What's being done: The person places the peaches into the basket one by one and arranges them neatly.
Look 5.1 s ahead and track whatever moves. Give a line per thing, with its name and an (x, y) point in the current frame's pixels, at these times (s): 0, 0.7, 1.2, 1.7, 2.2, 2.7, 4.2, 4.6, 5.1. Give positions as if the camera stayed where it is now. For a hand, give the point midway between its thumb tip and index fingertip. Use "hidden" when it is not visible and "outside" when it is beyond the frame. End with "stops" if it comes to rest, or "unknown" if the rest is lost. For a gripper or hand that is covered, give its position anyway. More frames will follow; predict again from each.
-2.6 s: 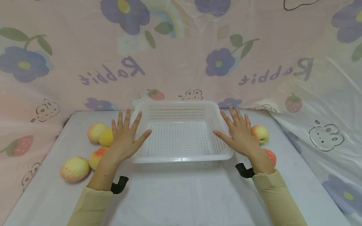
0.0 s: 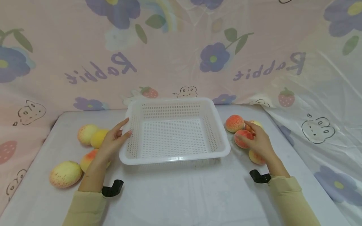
red and yellow peach: (243, 139) (243, 139) (242, 139) (243, 138) (246, 132) (245, 127) (224, 110) (218, 108) (210, 108)
right hand: (244, 128) (244, 133) (242, 136) (243, 134) (246, 126) (245, 121) (223, 104) (217, 102) (209, 102)

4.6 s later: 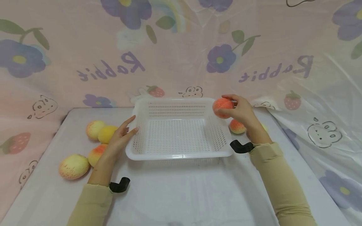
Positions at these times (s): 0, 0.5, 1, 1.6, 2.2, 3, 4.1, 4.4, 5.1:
red and yellow peach: (223, 108) (215, 108) (208, 108) (205, 111) (202, 124) stops
right hand: (222, 103) (214, 102) (207, 103) (206, 104) (208, 105) (225, 105) (240, 110) stops

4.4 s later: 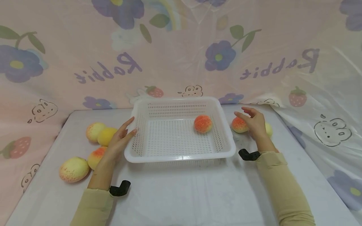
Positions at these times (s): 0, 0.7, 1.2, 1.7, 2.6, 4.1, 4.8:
red and yellow peach: (240, 124) (240, 124) (241, 123) (240, 124) (247, 118) (228, 111) (213, 112)
right hand: (242, 109) (242, 111) (243, 116) (242, 117) (248, 110) (230, 104) (214, 106)

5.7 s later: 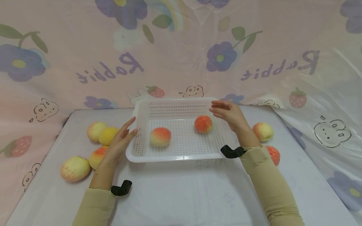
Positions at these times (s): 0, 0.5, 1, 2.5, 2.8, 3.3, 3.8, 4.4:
right hand: (213, 105) (218, 106) (227, 106) (258, 113) (265, 113) (269, 113) (269, 116) (262, 123)

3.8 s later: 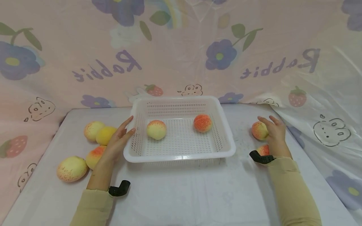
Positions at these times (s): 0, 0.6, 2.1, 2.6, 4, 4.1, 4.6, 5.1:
pale yellow blushed peach: (260, 131) (260, 131) (249, 121) (242, 117) (210, 122) (152, 145) stops
right hand: (268, 115) (261, 122) (251, 109) (242, 106) (213, 111) (214, 110) (217, 111) (232, 115)

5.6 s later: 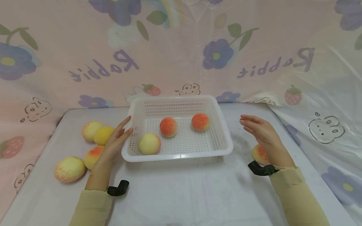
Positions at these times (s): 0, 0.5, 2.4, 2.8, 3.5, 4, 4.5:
red and yellow peach: (261, 154) (261, 154) hidden (262, 154) (259, 150) (253, 140) (246, 134)
right hand: (243, 118) (256, 124) unknown

